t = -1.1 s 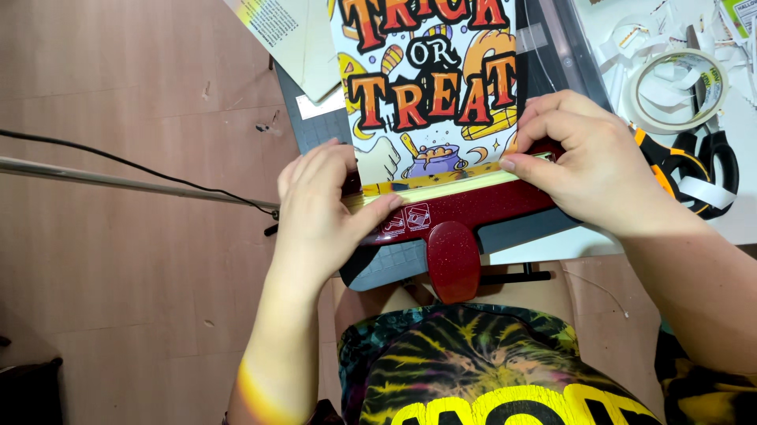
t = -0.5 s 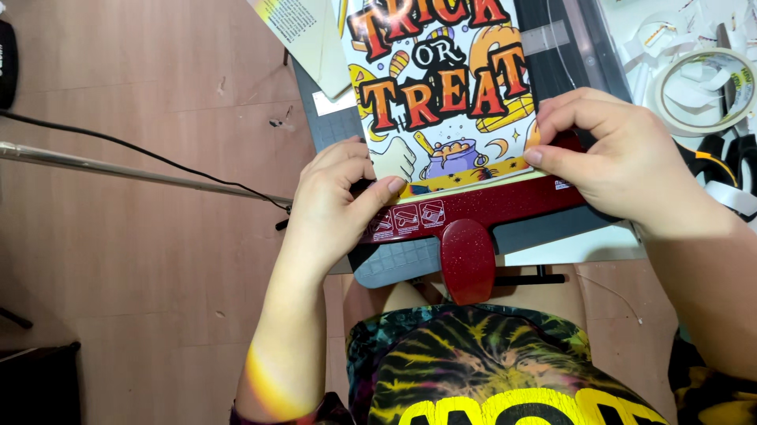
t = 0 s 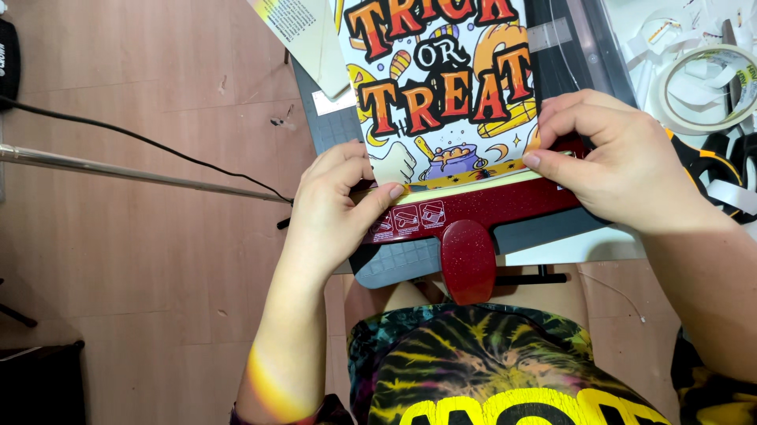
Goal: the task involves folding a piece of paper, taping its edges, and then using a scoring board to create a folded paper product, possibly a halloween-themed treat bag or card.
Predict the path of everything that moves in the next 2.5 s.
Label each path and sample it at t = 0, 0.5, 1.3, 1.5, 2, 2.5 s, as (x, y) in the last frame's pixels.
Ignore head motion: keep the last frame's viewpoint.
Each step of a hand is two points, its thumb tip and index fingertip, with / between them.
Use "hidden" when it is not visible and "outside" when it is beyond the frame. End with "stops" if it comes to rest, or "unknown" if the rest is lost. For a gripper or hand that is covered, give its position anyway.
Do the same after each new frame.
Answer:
Trick or Treat printed paper bag: (442, 76) (440, 77) (436, 77) (444, 76) (459, 80) (450, 80)
left hand: (397, 185)/(387, 183) (393, 185)/(384, 187) (399, 171)/(385, 145) (399, 172)/(388, 135) (400, 182)/(388, 163) (398, 180)/(396, 167)
right hand: (532, 157)/(538, 150) (532, 156)/(539, 149) (518, 168)/(544, 86) (519, 160)/(539, 88) (529, 168)/(541, 92) (553, 175)/(550, 106)

